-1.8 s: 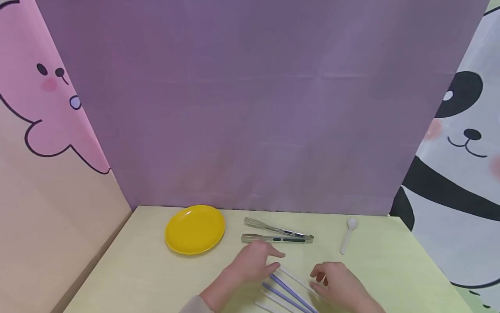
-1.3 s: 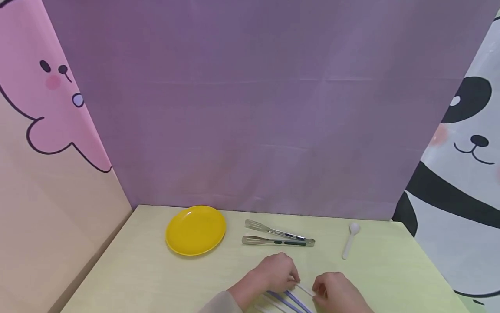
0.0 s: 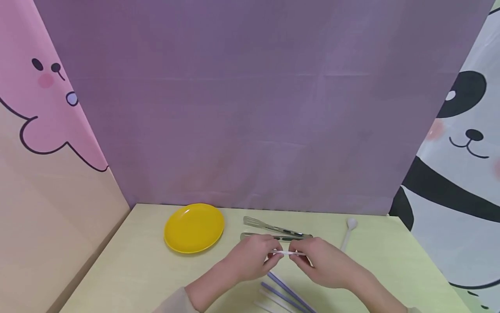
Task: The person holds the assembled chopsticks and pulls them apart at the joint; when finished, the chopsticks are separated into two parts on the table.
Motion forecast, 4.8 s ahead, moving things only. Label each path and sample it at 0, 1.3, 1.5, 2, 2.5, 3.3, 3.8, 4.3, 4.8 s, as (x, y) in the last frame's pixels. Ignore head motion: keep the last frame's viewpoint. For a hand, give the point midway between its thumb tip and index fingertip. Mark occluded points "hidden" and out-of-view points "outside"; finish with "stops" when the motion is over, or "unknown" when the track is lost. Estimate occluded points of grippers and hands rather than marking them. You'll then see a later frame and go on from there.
pale pink chopstick handle half: (276, 252) (272, 261) (273, 261) (277, 260) (240, 233) (216, 247) (208, 256) (212, 265) (213, 268)
white chopstick tip half: (296, 253) (280, 260) (281, 259) (286, 259) (330, 234) (360, 243) (366, 262) (359, 276) (351, 279)
left hand: (288, 251) (280, 263) (279, 263) (279, 260) (249, 238) (230, 245) (223, 252) (227, 263) (229, 266)
right hand: (300, 257) (295, 265) (294, 265) (295, 263) (333, 242) (363, 246) (364, 258) (357, 271) (353, 276)

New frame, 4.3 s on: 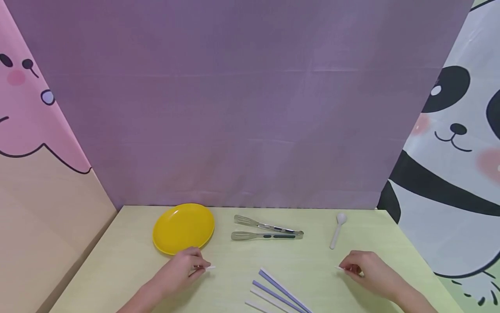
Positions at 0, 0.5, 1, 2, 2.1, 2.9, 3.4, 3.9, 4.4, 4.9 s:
white chopstick tip half: (349, 272) (341, 276) (339, 275) (347, 283) (347, 283) (347, 283) (347, 283) hidden hidden hidden
pale pink chopstick handle half: (273, 277) (273, 277) (273, 277) (273, 277) (274, 279) (274, 279) (274, 282) (272, 260) (263, 267) (265, 261)
white chopstick tip half: (297, 299) (297, 299) (297, 299) (297, 299) (297, 299) (286, 288) (287, 288) (290, 261) (270, 266) (273, 260)
left hand: (219, 264) (221, 266) (222, 268) (272, 269) (278, 272) (282, 274) (281, 275) (280, 260) (266, 266) (267, 263)
right hand: (348, 266) (344, 271) (343, 272) (302, 280) (299, 284) (299, 286) (300, 286) (297, 263) (281, 268) (287, 265)

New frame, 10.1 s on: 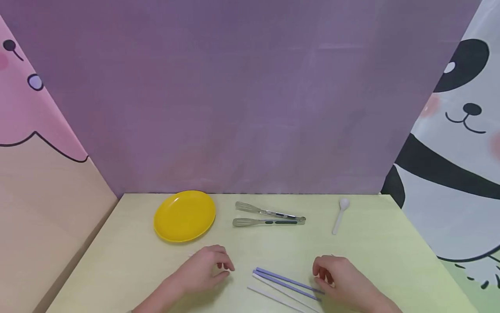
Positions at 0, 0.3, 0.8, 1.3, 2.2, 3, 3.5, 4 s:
pale pink chopstick handle half: (265, 282) (266, 282) (275, 291) (276, 269) (240, 244) (207, 255) (205, 258) (205, 262)
white chopstick tip half: (297, 300) (285, 293) (286, 297) (287, 270) (331, 237) (341, 241) (348, 253) (344, 263)
left hand: (241, 267) (269, 273) (281, 284) (280, 267) (249, 249) (219, 256) (218, 254) (216, 259)
right hand: (321, 274) (302, 291) (300, 293) (297, 269) (336, 242) (347, 243) (353, 250) (352, 261)

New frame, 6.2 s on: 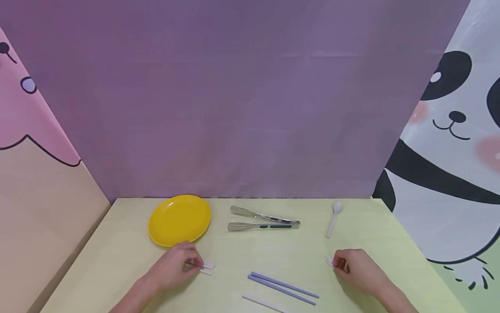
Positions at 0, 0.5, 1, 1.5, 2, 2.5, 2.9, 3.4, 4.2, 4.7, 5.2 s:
white chopstick tip half: (333, 266) (331, 267) (331, 270) (330, 276) stops
pale pink chopstick handle half: (255, 301) (255, 301) (255, 301) (268, 306) (269, 310) (259, 292) (227, 270) (217, 272) (204, 265) (195, 263) (193, 267)
white chopstick tip half: (277, 310) (277, 310) (277, 310) (279, 312) (277, 312) (266, 295) (296, 257) (304, 257) (342, 243) (349, 250) (342, 259)
left hand: (214, 263) (216, 263) (225, 266) (275, 300) (275, 303) (263, 290) (234, 273) (227, 272) (216, 262) (211, 260) (207, 264)
right hand: (341, 264) (337, 264) (320, 276) (294, 305) (291, 305) (281, 294) (307, 261) (317, 261) (348, 240) (355, 249) (350, 256)

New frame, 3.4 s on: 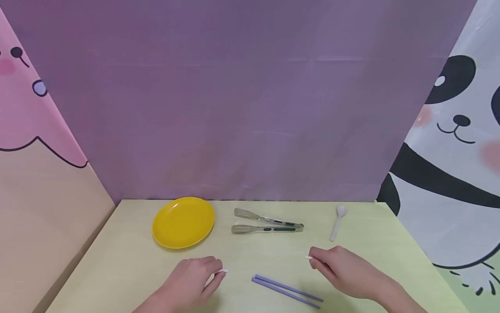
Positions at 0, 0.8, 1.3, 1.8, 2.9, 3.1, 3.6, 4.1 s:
pale pink chopstick handle half: (221, 271) (208, 264) (199, 262) (197, 267) (203, 273) (205, 273) (208, 273) (210, 271)
white chopstick tip half: (310, 257) (348, 245) (354, 252) (347, 261) (336, 270) stops
left hand: (232, 271) (220, 262) (215, 259) (211, 264) (215, 269) stops
right hand: (322, 262) (352, 242) (360, 251) (355, 259) (344, 268) stops

